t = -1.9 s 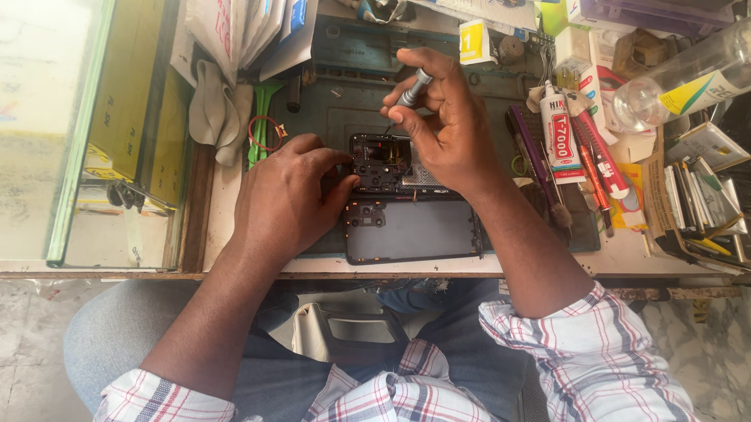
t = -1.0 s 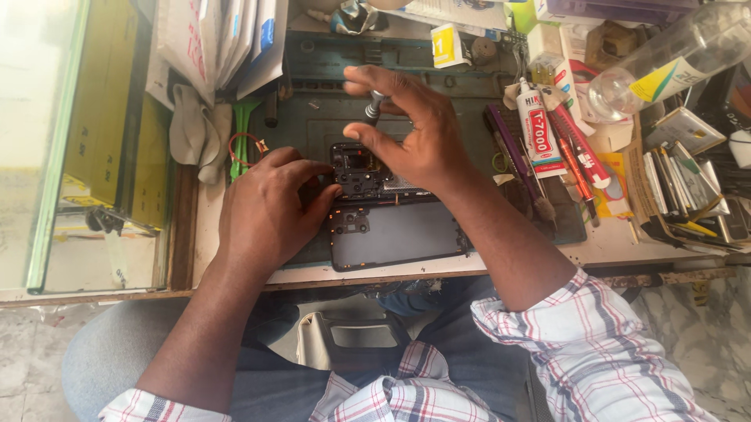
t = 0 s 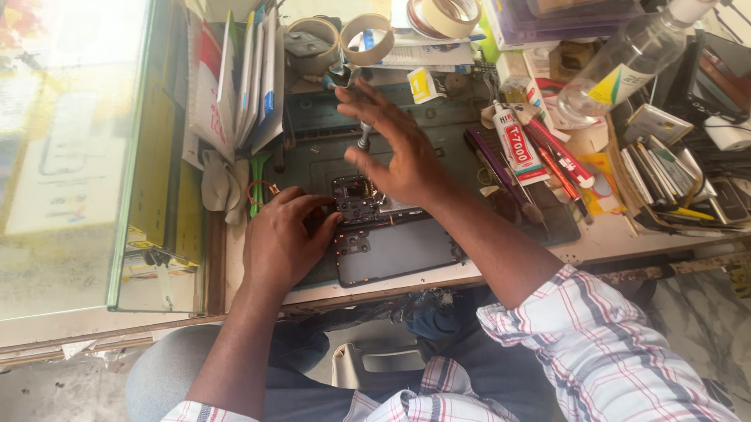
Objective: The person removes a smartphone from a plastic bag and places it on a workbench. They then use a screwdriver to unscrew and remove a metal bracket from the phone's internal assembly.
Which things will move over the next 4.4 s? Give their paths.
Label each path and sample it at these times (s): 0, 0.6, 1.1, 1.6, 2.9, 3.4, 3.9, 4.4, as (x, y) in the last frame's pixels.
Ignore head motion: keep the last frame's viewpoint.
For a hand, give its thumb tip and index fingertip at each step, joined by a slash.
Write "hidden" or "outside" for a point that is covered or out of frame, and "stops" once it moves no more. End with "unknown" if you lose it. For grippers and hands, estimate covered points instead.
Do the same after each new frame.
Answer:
grey precision screwdriver: (365, 136) (364, 139) (364, 138) (368, 138) (420, 101) (415, 102) (356, 139) (351, 146)
right hand: (358, 154)/(339, 110) (358, 149)/(347, 104) (380, 151)/(346, 106) (386, 147)/(351, 110) (406, 107)/(415, 97) (394, 111)/(405, 100) (354, 156)/(348, 101) (345, 160)/(336, 119)

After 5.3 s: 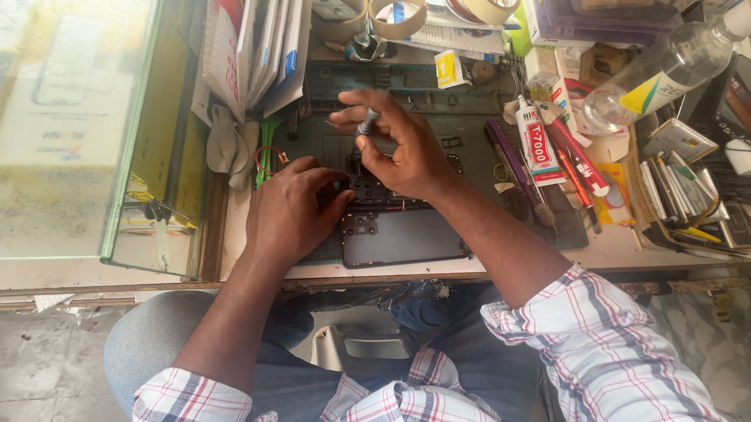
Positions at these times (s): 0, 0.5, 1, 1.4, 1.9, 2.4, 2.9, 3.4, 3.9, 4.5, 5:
grey precision screwdriver: (366, 125) (364, 126) (362, 127) (365, 124) (367, 123) (367, 124) (374, 121) (445, 72) (449, 82) (453, 80) (411, 151)
right hand: (355, 144)/(347, 95) (350, 141)/(344, 86) (357, 141)/(347, 91) (359, 141)/(350, 85) (374, 136)/(350, 85) (362, 139)/(353, 89) (370, 138)/(369, 68) (436, 80)/(480, 15) (435, 86)/(448, 72) (444, 98)/(440, 98) (388, 175)/(409, 169)

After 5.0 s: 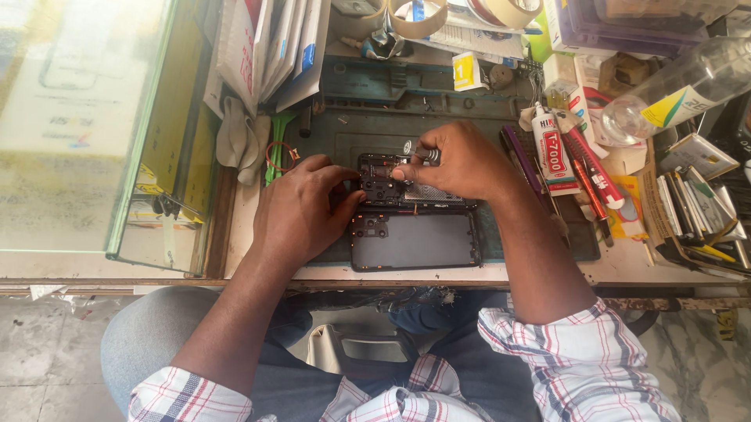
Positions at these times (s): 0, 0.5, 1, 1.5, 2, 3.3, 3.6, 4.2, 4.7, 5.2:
grey precision screwdriver: (422, 154) (414, 151) (423, 139) (433, 133) (422, 147) (433, 126) (430, 128) (419, 134) (414, 137) (403, 146)
left hand: (360, 195)/(353, 180) (360, 195)/(356, 174) (360, 194)/(354, 177) (354, 191)/(354, 176) (357, 197)/(354, 173) (388, 167)/(377, 173) (385, 166)/(370, 172) (379, 169)/(367, 175) stops
right hand: (398, 176)/(419, 171) (396, 161)/(397, 167) (398, 153)/(405, 164) (409, 137)/(416, 152) (398, 167)/(413, 171) (425, 116)/(411, 136) (413, 137)/(413, 128) (396, 150)/(402, 142) (405, 152)/(400, 111) (396, 161)/(384, 121)

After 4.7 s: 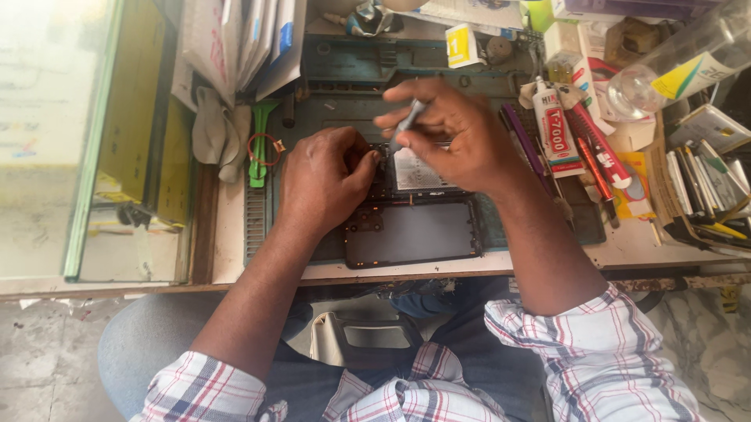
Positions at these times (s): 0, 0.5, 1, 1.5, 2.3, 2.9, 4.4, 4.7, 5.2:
grey precision screwdriver: (407, 121) (395, 132) (402, 127) (401, 125) (399, 121) (412, 111) (470, 70) (462, 80) (411, 141)
right hand: (398, 137)/(391, 93) (389, 147)/(373, 106) (383, 140)/(371, 90) (387, 147)/(376, 88) (391, 144)/(377, 77) (406, 131)/(404, 67) (450, 84)/(474, 54) (448, 86)/(445, 84) (392, 160)/(398, 156)

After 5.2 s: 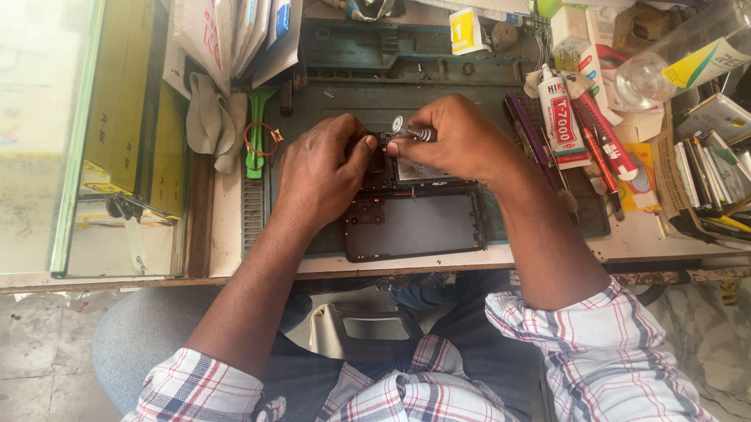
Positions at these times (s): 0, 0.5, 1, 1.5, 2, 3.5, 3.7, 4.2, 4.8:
grey precision screwdriver: (412, 131) (415, 123) (405, 130) (408, 132) (406, 139) (489, 60) (487, 61) (458, 85) (434, 148)
black motherboard cover bracket: (379, 165) (378, 165) (376, 161) (363, 153) (362, 130) (432, 68) stops
left hand: (371, 138)/(357, 146) (369, 139)/(355, 143) (366, 135)/(354, 140) (356, 125)/(344, 139) (354, 119)/(345, 131) (354, 127)/(365, 121) (343, 138)/(354, 134) (342, 158)/(344, 152) (351, 173)/(343, 165)
right hand: (392, 151)/(399, 147) (392, 141)/(404, 148) (383, 153)/(397, 153) (383, 150)/(385, 153) (373, 169)/(380, 153) (465, 60)/(467, 67) (463, 56)/(462, 59) (437, 86)/(438, 86) (409, 185)/(416, 169)

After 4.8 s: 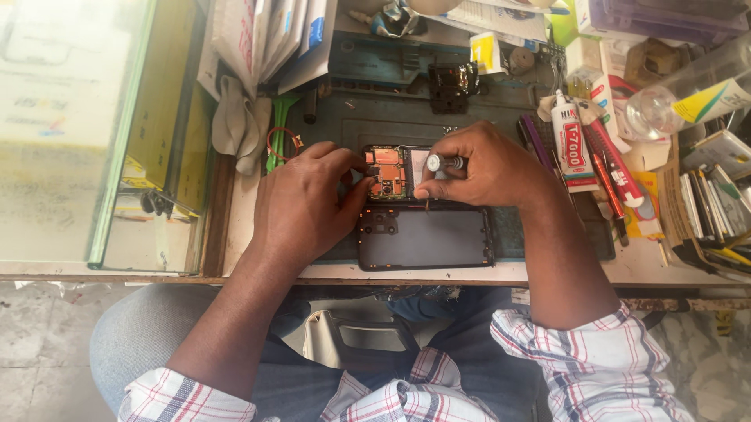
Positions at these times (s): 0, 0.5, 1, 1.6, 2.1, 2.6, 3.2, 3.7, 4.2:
grey precision screwdriver: (446, 163) (442, 169) (439, 163) (440, 164) (439, 165) (453, 145) (452, 145) (453, 145) (447, 166)
left hand: (365, 182)/(357, 174) (368, 184)/(357, 179) (365, 178)/(358, 176) (362, 181)/(356, 176) (371, 190)/(355, 178) (367, 286)/(365, 245) (367, 278)/(361, 264) (357, 275)/(351, 262) (351, 278)/(342, 261)
right hand: (419, 198)/(427, 183) (421, 191)/(433, 182) (418, 187)/(424, 178) (417, 182)/(421, 175) (418, 185)/(414, 176) (428, 158)/(425, 154) (431, 157)/(428, 152) (430, 155)/(427, 150) (424, 184)/(425, 174)

